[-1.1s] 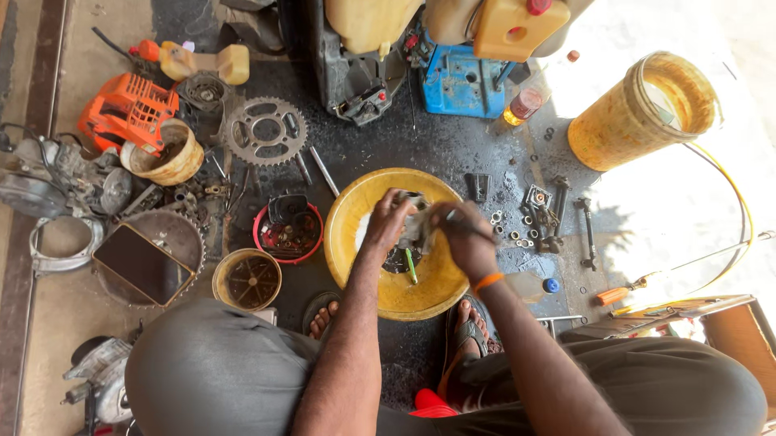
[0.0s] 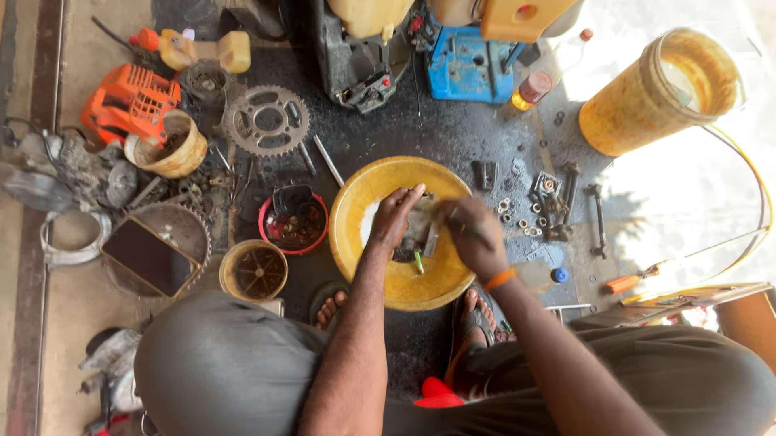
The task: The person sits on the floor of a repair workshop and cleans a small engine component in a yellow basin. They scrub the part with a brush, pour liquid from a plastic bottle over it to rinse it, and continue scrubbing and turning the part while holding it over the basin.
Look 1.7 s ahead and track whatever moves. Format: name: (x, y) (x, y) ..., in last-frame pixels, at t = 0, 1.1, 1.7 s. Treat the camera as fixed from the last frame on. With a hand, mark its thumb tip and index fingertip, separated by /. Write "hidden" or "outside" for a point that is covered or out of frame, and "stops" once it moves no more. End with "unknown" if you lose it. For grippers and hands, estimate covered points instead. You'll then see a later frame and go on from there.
black-handled brush: (450, 217) (449, 253) (478, 224)
left hand: (420, 183)/(418, 205) (416, 185)/(415, 203) (411, 184)/(409, 223)
right hand: (443, 223)/(439, 212) (441, 233)/(433, 227) (452, 209)/(450, 214)

